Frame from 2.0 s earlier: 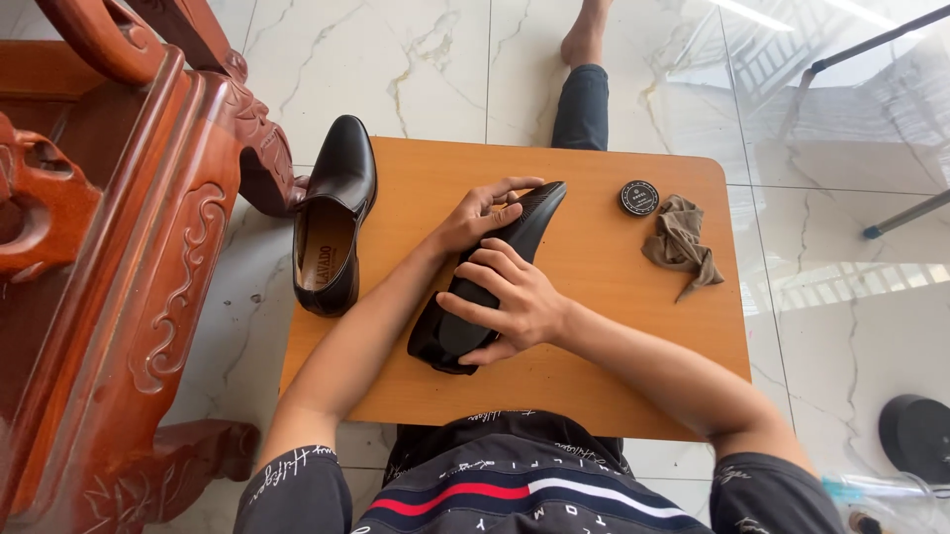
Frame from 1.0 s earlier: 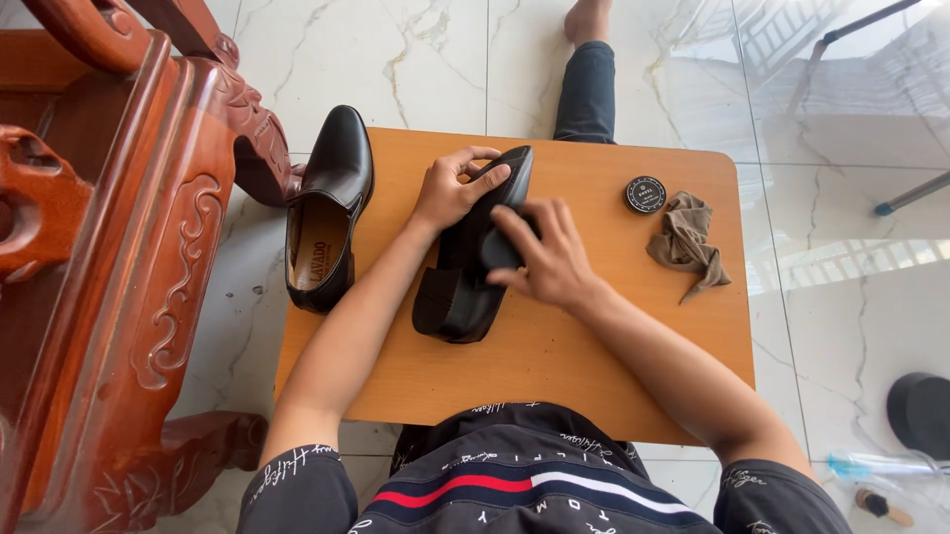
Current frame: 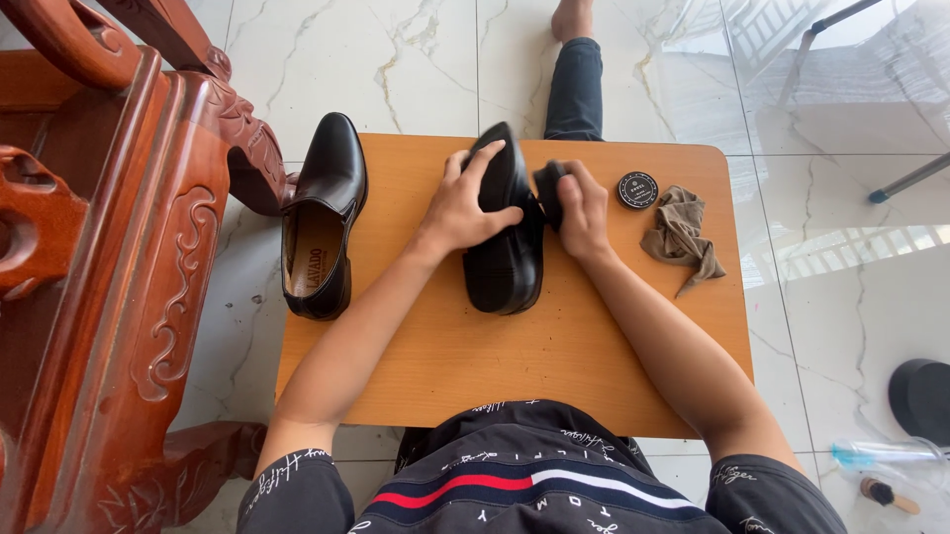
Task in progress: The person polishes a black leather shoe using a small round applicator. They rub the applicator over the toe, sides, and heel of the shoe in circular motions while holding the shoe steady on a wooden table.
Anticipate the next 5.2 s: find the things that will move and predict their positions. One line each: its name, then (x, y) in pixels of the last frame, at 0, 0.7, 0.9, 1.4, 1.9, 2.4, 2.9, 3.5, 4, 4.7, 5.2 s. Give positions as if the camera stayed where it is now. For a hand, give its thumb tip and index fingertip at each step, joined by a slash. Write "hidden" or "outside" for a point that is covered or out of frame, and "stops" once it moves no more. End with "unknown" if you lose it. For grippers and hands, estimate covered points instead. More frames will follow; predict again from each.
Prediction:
black leather loafer: (503, 230) (493, 215) (492, 213) (485, 209) (486, 210) (486, 211) (485, 214) (491, 225) (474, 208) (463, 198) (463, 197)
small black shoe brush applicator: (548, 193) (556, 172) (536, 206) (541, 179) (544, 182) (543, 181) (552, 178) (560, 165) (527, 197) (509, 229) (512, 219)
left hand: (516, 220)/(494, 143) (486, 189)/(520, 192) (485, 186)/(512, 195) (469, 165)/(509, 183) (473, 170)/(509, 191) (472, 170)/(511, 191) (472, 174)/(509, 190) (482, 190)/(512, 192) (456, 176)/(499, 161) (441, 163)/(500, 155) (441, 161)/(499, 153)
right hand: (556, 180)/(549, 172) (548, 180)/(560, 150) (537, 212)/(545, 172) (532, 200)/(554, 152) (541, 190)/(558, 151) (535, 198)/(560, 153) (540, 190)/(561, 150) (549, 180)/(570, 143) (524, 208)/(540, 163) (506, 238)/(518, 194) (509, 229)/(523, 174)

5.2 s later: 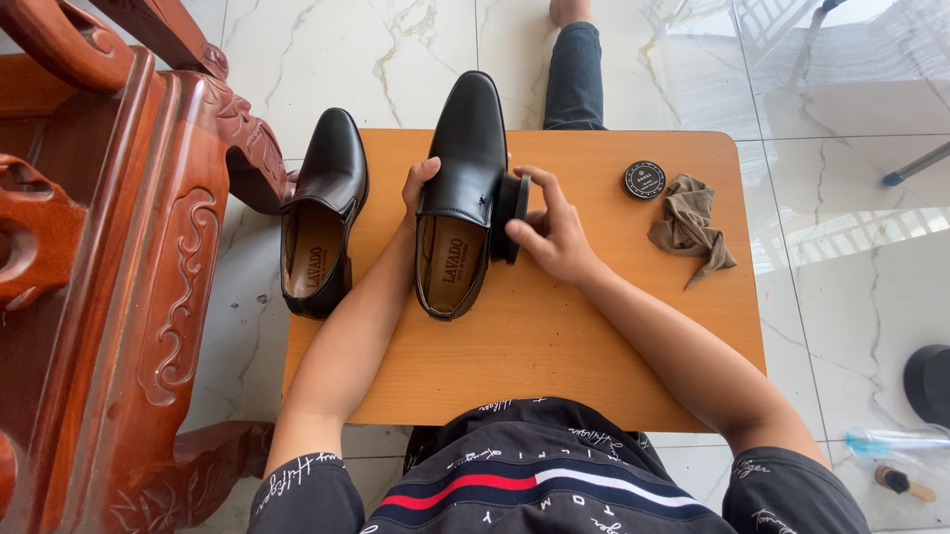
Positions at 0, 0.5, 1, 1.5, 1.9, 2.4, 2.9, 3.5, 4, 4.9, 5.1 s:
black leather loafer: (460, 194) (464, 187) (480, 184) (456, 148) (475, 154) stops
small black shoe brush applicator: (511, 215) (515, 209) (529, 188) (508, 218) (523, 194) (506, 212) (502, 223) (509, 211) (507, 215) (516, 195) (503, 220)
left hand: (437, 159)/(496, 148) (418, 134)/(475, 144) (459, 186)/(491, 182) (414, 137)/(468, 141) (422, 149)/(481, 154) (421, 145)/(478, 146) (426, 146)/(475, 150) (427, 145)/(478, 144) (434, 145)/(481, 147) stops
right hand: (507, 226)/(520, 170) (511, 206)/(499, 201) (530, 179)/(523, 197) (508, 210)/(497, 209) (525, 187)/(519, 201) (513, 203)/(499, 216) (512, 209)/(500, 220) (510, 211)/(496, 215) (518, 203)/(503, 207) (521, 192)/(505, 203) (517, 203)/(499, 199)

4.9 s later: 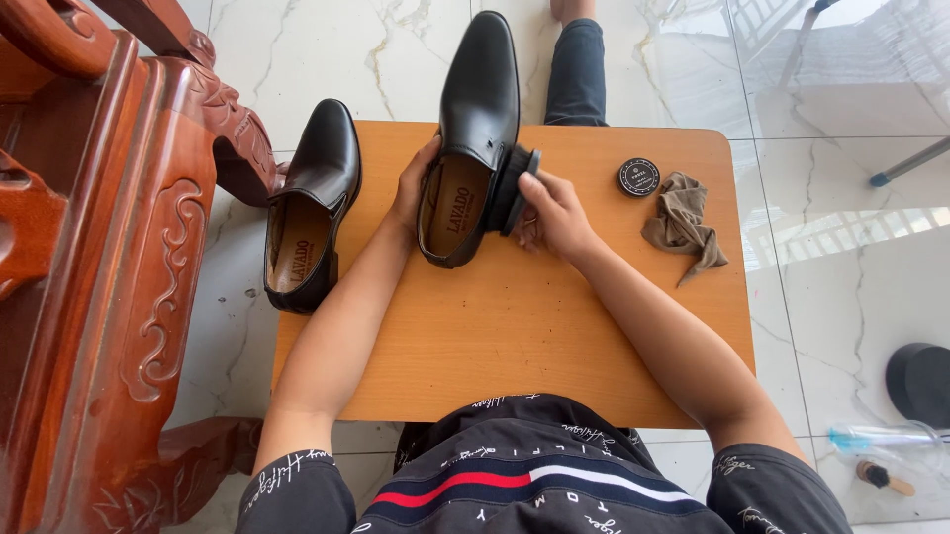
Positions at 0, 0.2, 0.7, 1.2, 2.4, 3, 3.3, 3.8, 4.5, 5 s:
small black shoe brush applicator: (514, 188) (501, 214) (492, 217) (500, 197) (502, 211) (505, 196) (502, 198) (483, 232) (499, 204) (503, 191)
left hand: (433, 136)/(476, 136) (432, 137)/(477, 140) (423, 133)/(476, 141) (420, 131)/(472, 136) (423, 132)/(476, 139) (421, 131)/(473, 138) (420, 128)/(473, 136) stops
right hand: (519, 185)/(502, 197) (514, 196)/(497, 192) (498, 205)/(496, 224) (510, 186)/(504, 217) (514, 192)/(498, 200) (520, 182)/(501, 194) (510, 191)/(494, 200) (483, 247)/(500, 201) (488, 234)/(511, 178) (498, 218)/(518, 154)

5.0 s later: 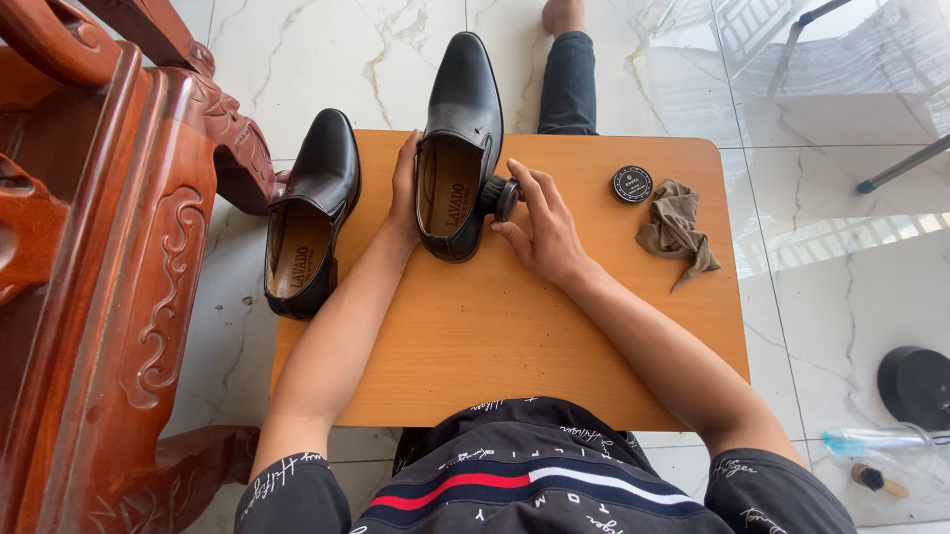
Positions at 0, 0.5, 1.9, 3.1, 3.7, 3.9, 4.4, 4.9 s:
black leather loafer: (459, 145) (455, 149) (442, 130) (400, 139) (407, 131) (403, 131) (419, 128) (399, 122)
small black shoe brush applicator: (500, 197) (495, 205) (538, 168) (509, 185) (498, 206) (523, 170) (506, 198) (518, 175)
left hand: (412, 132)/(467, 140) (412, 129)/(463, 139) (438, 151)/(447, 128) (450, 160)/(458, 141) (441, 151)/(461, 144) (444, 151)/(464, 148) (438, 154)/(472, 158) (457, 159)/(459, 140)
right hand: (495, 224)/(515, 161) (489, 240)/(495, 185) (523, 193)/(548, 140) (501, 218)/(511, 168) (501, 218)/(514, 167) (506, 204)/(530, 149) (502, 217)/(528, 157) (507, 203)/(536, 143)

